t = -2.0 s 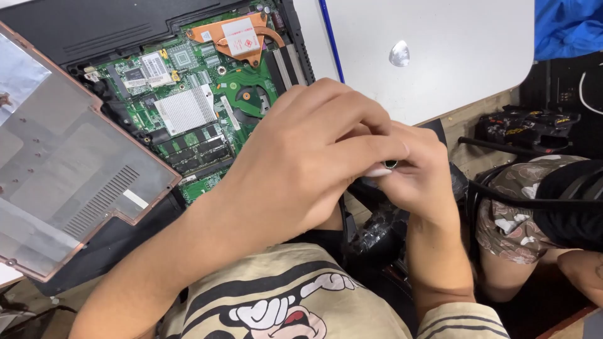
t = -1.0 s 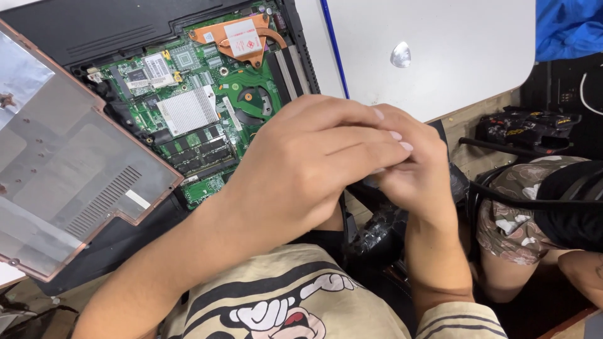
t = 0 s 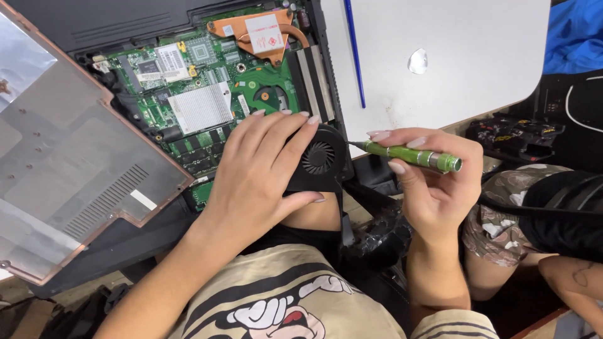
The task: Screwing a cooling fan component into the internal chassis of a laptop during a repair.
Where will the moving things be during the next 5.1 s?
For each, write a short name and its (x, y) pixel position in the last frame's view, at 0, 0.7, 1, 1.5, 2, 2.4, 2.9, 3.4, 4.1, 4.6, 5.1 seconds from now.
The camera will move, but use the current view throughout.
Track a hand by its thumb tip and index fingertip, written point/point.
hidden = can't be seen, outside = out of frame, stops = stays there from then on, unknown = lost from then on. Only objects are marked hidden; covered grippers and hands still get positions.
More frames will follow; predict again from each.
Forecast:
green precision screwdriver: (407, 154) (398, 161) (399, 165) (399, 168) (367, 162) (374, 160) (380, 162) (373, 156) (366, 160) (369, 158) (396, 162)
right hand: (396, 160)/(421, 147) (388, 168)/(412, 153) (389, 171)/(407, 158) (403, 178)/(393, 168) (381, 165)/(403, 185) (474, 194)/(424, 186) (383, 177)/(409, 164) (374, 169)/(418, 179) (412, 161)/(412, 191) (374, 172)/(409, 179) (398, 171)/(420, 177)

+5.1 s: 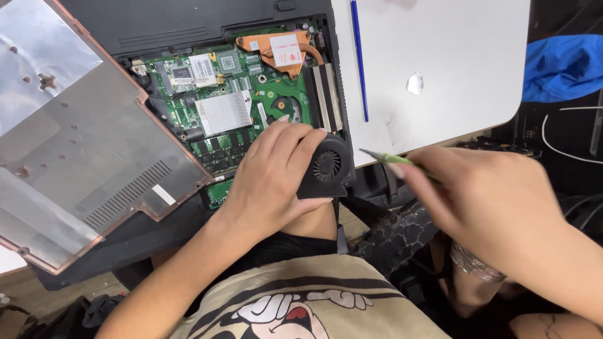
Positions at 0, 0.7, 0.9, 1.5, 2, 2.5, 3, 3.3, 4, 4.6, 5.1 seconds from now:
green precision screwdriver: (400, 163) (387, 160) (383, 162) (425, 111) (416, 111) (414, 116) (427, 115) (429, 114) (430, 126) (425, 125) (408, 124)
black laptop cooling fan: (326, 166) (349, 182) (344, 174) (330, 166) stops
left hand: (330, 201)/(323, 132) (354, 236)/(354, 145) (355, 221)/(341, 147) (322, 204)/(344, 138) outside outside outside outside outside outside outside
right hand: (402, 170)/(421, 178) (373, 180)/(368, 186) (368, 178)/(363, 187) (419, 122)/(415, 109) (410, 112)/(416, 102) (407, 117)/(417, 106) (426, 114)/(422, 107) (426, 116)/(426, 109) (424, 128)/(426, 116) (419, 126)/(418, 118) (398, 124)/(403, 114)

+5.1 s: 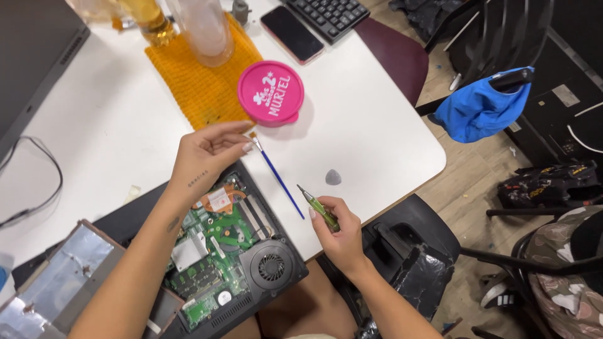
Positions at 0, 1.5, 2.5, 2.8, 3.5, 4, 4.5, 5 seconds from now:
green precision screwdriver: (320, 210) outside outside outside outside outside (275, 328) (280, 323)
left hand: (252, 146)/(249, 122) outside outside outside outside outside outside outside/(216, 336)
right hand: (312, 213)/(313, 205) outside outside outside outside/(252, 338) outside/(256, 336) (276, 329)/(276, 320) (284, 323)/(281, 316)

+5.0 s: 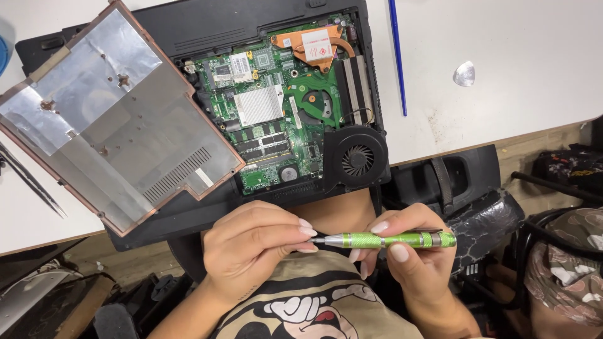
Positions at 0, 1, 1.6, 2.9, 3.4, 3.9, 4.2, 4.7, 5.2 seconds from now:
green precision screwdriver: (384, 241) (392, 222) (401, 209) (438, 172) (431, 173) (430, 172) (432, 166) (445, 141) (447, 139)
left hand: (309, 241)/(310, 233) (330, 232)/(322, 219) (339, 217)/(329, 193) (370, 190)/(370, 135) (369, 189)/(370, 136) (364, 190)/(369, 137) (367, 190)/(368, 137) (377, 184)/(365, 136) (366, 136)/(373, 127)
right hand: (396, 245)/(383, 232) (401, 224)/(388, 213) (410, 210)/(396, 200) (435, 169)/(434, 157) (422, 170)/(427, 159) (418, 165)/(423, 156) (422, 158)/(425, 151) (437, 133)/(438, 133) (442, 130)/(439, 133)

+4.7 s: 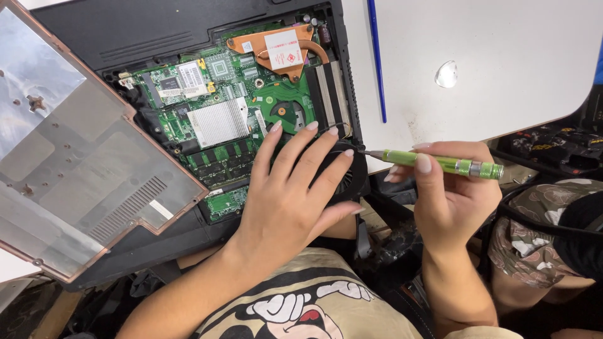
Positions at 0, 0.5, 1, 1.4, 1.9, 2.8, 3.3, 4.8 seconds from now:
green precision screwdriver: (433, 163) (436, 161) (437, 161) (435, 161) (433, 163) (432, 171) (428, 171) (424, 175)
left hand: (361, 205)/(347, 156) (348, 157)/(356, 148) (353, 157)/(356, 147) (354, 156)/(349, 144) (353, 156)/(358, 144) (353, 156)/(349, 148) stops
right hand: (425, 156)/(425, 152) (431, 154)/(427, 152) (430, 154)/(427, 152) (431, 154)/(431, 150) (426, 156)/(430, 152) (431, 166)/(429, 157) (427, 165)/(423, 156) (416, 171)/(420, 160)

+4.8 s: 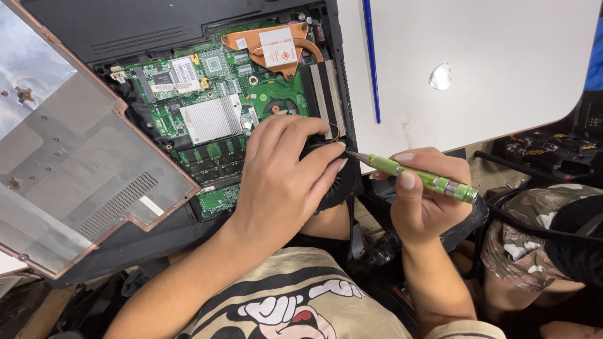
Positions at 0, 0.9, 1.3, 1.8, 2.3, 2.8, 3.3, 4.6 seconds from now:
green precision screwdriver: (415, 175) (414, 179) (418, 184) (439, 183) (440, 182) (417, 189) (408, 188) (421, 168)
black laptop cooling fan: (330, 176) (327, 177) (323, 179) (329, 181) (329, 162) (320, 157) (317, 155) (317, 152)
left hand: (341, 157)/(337, 148) (354, 192)/(328, 138) (363, 209)/(312, 143) (333, 197)/(331, 147) (334, 201)/(339, 123) (345, 188)/(312, 123) (336, 174)/(305, 125) (336, 174)/(301, 128)
right hand: (407, 171)/(411, 160) (406, 173)/(411, 161) (413, 178)/(418, 167) (451, 182)/(440, 170) (454, 193)/(438, 169) (420, 209)/(420, 173) (407, 208)/(414, 173) (437, 181)/(426, 156)

